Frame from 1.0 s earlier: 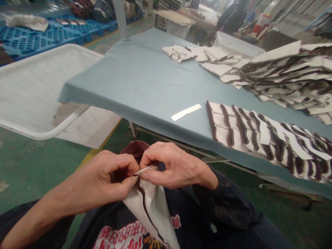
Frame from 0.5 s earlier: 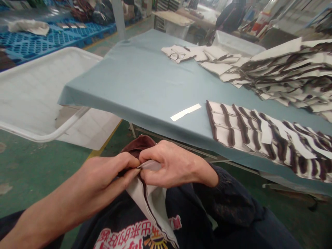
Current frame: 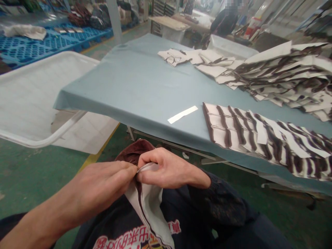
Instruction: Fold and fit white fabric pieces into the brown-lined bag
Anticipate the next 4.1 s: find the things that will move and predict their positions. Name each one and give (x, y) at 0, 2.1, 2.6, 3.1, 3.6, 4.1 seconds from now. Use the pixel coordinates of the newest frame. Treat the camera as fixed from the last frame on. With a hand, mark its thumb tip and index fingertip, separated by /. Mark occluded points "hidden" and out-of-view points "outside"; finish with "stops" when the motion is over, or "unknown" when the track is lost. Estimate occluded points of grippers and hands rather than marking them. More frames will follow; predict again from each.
cream fabric bag with brown lining: (146, 195) (139, 208) (139, 211) (136, 221) (121, 199) (125, 207)
right hand: (138, 181)/(142, 180) (137, 191)/(149, 188) (120, 192)/(154, 190) (129, 207)/(140, 210) (116, 194)/(137, 196) (112, 185)/(139, 184)

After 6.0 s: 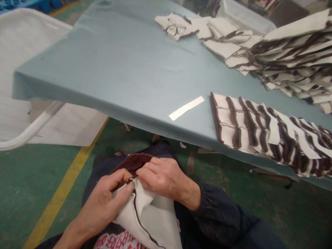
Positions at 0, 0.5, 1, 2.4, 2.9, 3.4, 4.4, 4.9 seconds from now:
cream fabric bag with brown lining: (146, 207) (137, 221) (138, 232) (146, 188) hidden hidden (125, 215) (120, 215)
white fabric strip: (187, 108) (187, 108) (187, 108) (187, 108) (183, 111) (172, 125) (131, 199) (135, 205)
left hand: (134, 180)/(128, 195) (124, 188)/(115, 207) (119, 193)/(123, 208) unknown
right hand: (138, 173)/(143, 180) (133, 182)/(129, 188) (121, 199)/(126, 201) (146, 193)/(148, 183) (169, 126)/(171, 115) (170, 124)/(170, 135) (125, 201)/(135, 205) (129, 203)/(143, 212)

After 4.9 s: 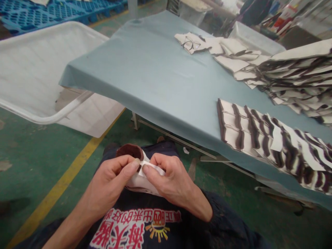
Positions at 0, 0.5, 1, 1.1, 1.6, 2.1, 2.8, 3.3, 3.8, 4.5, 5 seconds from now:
cream fabric bag with brown lining: (136, 174) (148, 180) (149, 180) (149, 181) (150, 183) (141, 178) (147, 176) (148, 174) (137, 178) (139, 177) (139, 176)
white fabric strip: (149, 168) (151, 167) (152, 167) (153, 167) (153, 167) (147, 159) (153, 159) (159, 149) (148, 164) (155, 168) (155, 169)
left hand: (142, 163)/(134, 180) (143, 165)/(142, 156) (149, 162)/(143, 175) (149, 162)/(141, 177) (147, 163)/(141, 178) (147, 155)/(140, 169) (145, 157)/(152, 161) (141, 158)/(139, 161) (130, 163)/(125, 183) (146, 166)/(141, 180) (146, 166)/(136, 180)
right hand: (142, 169)/(153, 177) (149, 161)/(158, 175) (150, 163)/(158, 175) (150, 163)/(158, 175) (153, 160)/(157, 170) (146, 166)/(144, 159) (146, 156)/(143, 155) (155, 144)/(152, 150) (144, 160)/(143, 165) (149, 164)/(150, 168) (148, 165)/(150, 169)

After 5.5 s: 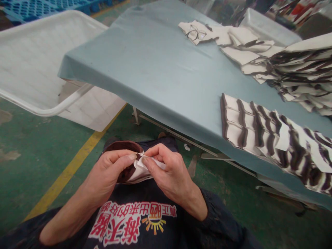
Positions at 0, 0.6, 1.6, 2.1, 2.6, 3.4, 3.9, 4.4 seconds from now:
cream fabric bag with brown lining: (133, 169) (132, 159) (132, 155) (131, 161) (134, 176) (151, 180) stops
white fabric strip: (148, 164) (147, 161) (143, 164) (140, 171) (141, 176) (151, 189) (151, 190) (144, 196)
left hand: (140, 159)/(134, 171) (143, 163)/(140, 162) (134, 162)/(134, 167) (130, 161)/(133, 166) (137, 170)/(142, 178) (132, 172)/(138, 189) (134, 169)/(139, 179) (142, 172)/(132, 184)
right hand: (142, 158)/(143, 162) (140, 156)/(140, 158) (123, 164)/(140, 160) (120, 163)/(134, 160) (127, 181)/(121, 156) (143, 176)/(155, 175) (155, 173)/(149, 178) (147, 176)/(144, 180)

